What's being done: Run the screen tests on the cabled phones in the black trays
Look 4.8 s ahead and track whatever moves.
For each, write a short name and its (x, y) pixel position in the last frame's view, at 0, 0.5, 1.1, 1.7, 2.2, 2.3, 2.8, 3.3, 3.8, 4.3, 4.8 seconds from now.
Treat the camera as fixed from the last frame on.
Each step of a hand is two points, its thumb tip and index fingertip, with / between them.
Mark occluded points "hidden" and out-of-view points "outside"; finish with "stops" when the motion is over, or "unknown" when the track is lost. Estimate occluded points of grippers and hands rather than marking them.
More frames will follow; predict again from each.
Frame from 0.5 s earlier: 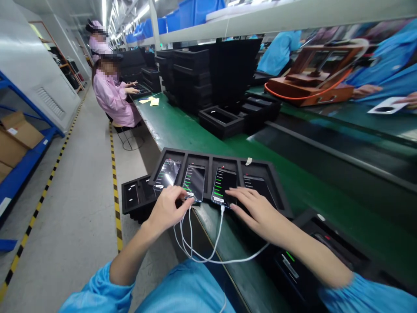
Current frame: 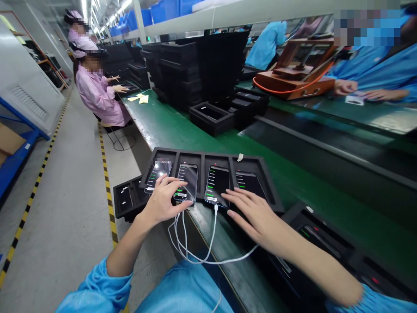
left hand: (191, 202)/(188, 187) (209, 204)/(206, 184) (225, 217)/(223, 194) (194, 189)/(188, 176) (191, 197)/(187, 183) (190, 196)/(186, 181) (188, 196)/(185, 180) (185, 194)/(182, 179) (189, 190)/(184, 172) (259, 246)/(257, 232) (270, 222)/(264, 225)
right hand: (231, 211)/(222, 196) (251, 223)/(242, 202) (263, 195)/(249, 182) (234, 191)/(221, 180) (232, 200)/(218, 189) (232, 194)/(219, 183) (230, 189)/(218, 179) (229, 195)/(215, 188) (236, 194)/(223, 186) (258, 177)/(251, 174) (252, 171)/(245, 170)

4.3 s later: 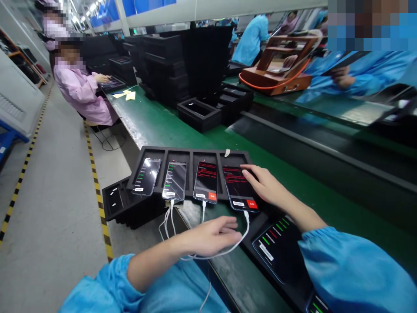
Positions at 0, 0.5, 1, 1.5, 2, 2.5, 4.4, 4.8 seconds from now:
white charging cable: (214, 256) (219, 256) (215, 258) (215, 258) (219, 256) (228, 267) (184, 282) (156, 259)
left hand: (243, 239)/(242, 225) (253, 215)/(249, 218) (196, 191)/(190, 179) (202, 198)/(197, 185) (251, 213)/(253, 218) (251, 215)/(252, 214) (203, 213)/(212, 220) (141, 196)/(148, 198)
right hand: (242, 172)/(237, 169) (237, 166)/(231, 166) (238, 165)/(232, 165) (238, 164)/(232, 165) (238, 164)/(232, 165) (238, 164)/(232, 166) (222, 160)/(221, 160) (151, 169)/(156, 159)

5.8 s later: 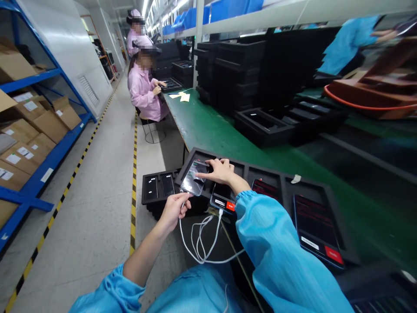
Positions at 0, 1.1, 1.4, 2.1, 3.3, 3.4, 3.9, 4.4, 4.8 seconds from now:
white charging cable: (194, 257) (193, 256) (189, 254) (189, 249) (226, 265) (276, 281) stops
left hand: (193, 194)/(194, 196) (193, 193)/(193, 195) (189, 191)/(189, 193) (190, 189)/(189, 192) (241, 187)/(229, 182) (310, 248)/(286, 239) unknown
right hand: (195, 175)/(204, 164) (198, 168)/(205, 164) (197, 163)/(204, 163) (191, 170)/(198, 158) unknown

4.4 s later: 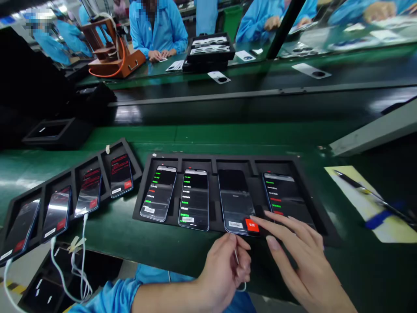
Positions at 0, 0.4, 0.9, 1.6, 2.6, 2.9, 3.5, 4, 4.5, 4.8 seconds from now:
white charging cable: (244, 283) (219, 281) (192, 279) (188, 270) (191, 266) stops
left hand: (237, 232)/(243, 246) (233, 236)/(242, 261) (179, 233)/(195, 234) (183, 227)/(198, 237) (189, 227)/(202, 241) (185, 227)/(200, 244) (186, 230)/(202, 244) stops
right hand: (268, 241)/(252, 221) (275, 234)/(258, 215) (195, 178)/(191, 171) (194, 176)/(190, 171) (209, 203)/(198, 190) (209, 208)/(196, 192) (206, 210)/(195, 198) (208, 219)/(197, 206) (207, 218)/(196, 205) (207, 221)/(194, 207)

